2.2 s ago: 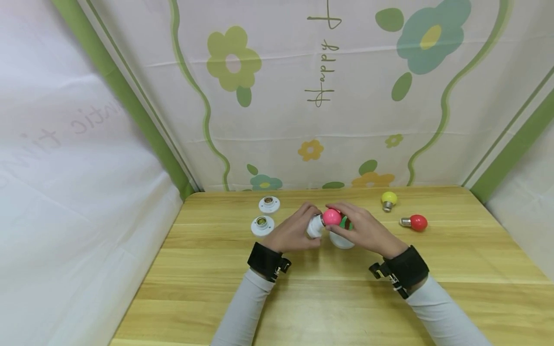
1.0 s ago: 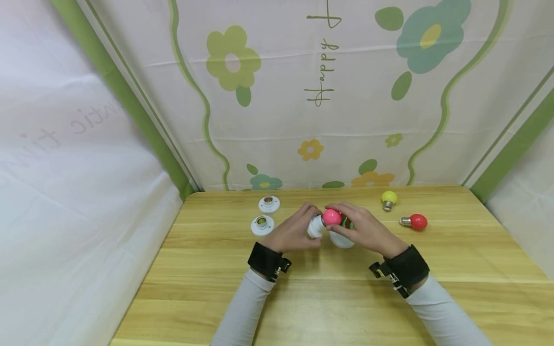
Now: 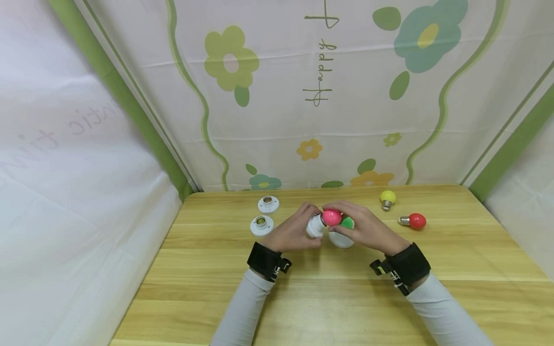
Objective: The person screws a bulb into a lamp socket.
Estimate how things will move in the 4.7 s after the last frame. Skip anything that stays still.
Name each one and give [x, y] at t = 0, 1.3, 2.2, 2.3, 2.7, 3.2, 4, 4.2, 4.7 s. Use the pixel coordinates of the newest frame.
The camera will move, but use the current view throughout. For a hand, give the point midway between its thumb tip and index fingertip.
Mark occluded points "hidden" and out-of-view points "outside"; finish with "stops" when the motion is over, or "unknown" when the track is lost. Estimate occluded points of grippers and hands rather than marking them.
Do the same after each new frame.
left hand: [322, 231] [324, 232] [325, 232] [325, 232] [326, 233] [325, 232] [326, 228] [328, 225] [324, 220]

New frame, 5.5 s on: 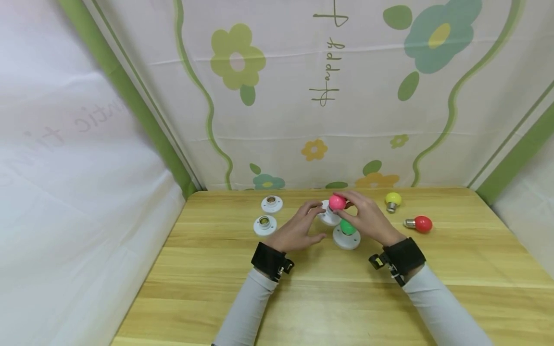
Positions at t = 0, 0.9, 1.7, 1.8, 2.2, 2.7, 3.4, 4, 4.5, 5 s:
white lamp socket: [330, 214] [335, 212] [339, 213] stops
left hand: [326, 224] [327, 225] [326, 225] [325, 224] [325, 224] [322, 223] [298, 224] [279, 222] [270, 223] [268, 226]
right hand: [336, 204] [341, 202] [345, 203] [344, 203] [344, 203] [350, 202] [377, 211] [396, 219] [407, 223] [414, 224]

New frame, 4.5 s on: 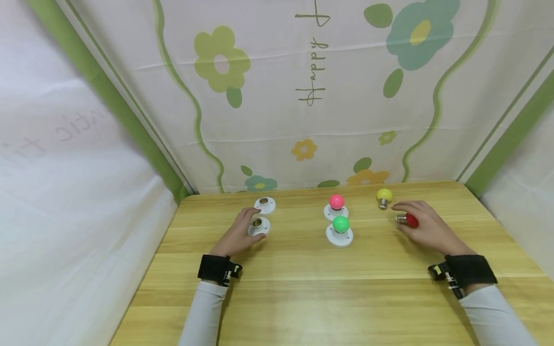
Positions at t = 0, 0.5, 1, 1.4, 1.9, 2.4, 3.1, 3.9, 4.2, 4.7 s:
red light bulb: [409, 220] [410, 219] [409, 221] [408, 221] [406, 222] [399, 220] [391, 217] [377, 211] [375, 210] [368, 210]
right hand: [398, 219] [405, 220] [406, 221] [405, 224] [403, 225] [397, 223] [390, 219] [376, 214] [374, 213] [368, 213]

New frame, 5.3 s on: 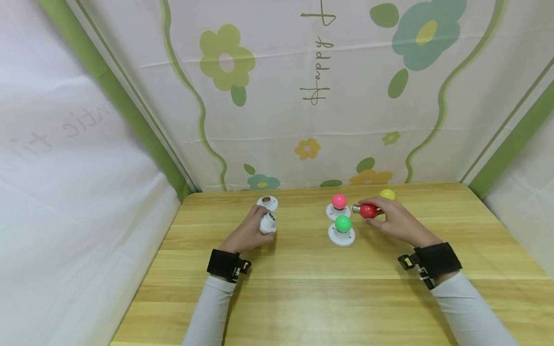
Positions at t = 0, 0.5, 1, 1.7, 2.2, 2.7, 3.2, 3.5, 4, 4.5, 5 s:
white lamp socket: [268, 223] [273, 223] [276, 223] [283, 223] [288, 223] [293, 222] [295, 222] [299, 222] [303, 225] stops
red light bulb: [365, 210] [358, 211] [351, 211] [344, 212] [340, 212] [334, 214] [327, 214] [324, 214] [319, 215] stops
left hand: [272, 225] [276, 225] [280, 225] [288, 227] [294, 226] [298, 227] [302, 225] [307, 227] [310, 230] stops
right hand: [364, 213] [357, 213] [350, 214] [343, 215] [338, 216] [333, 217] [325, 217] [322, 218] [320, 218] stops

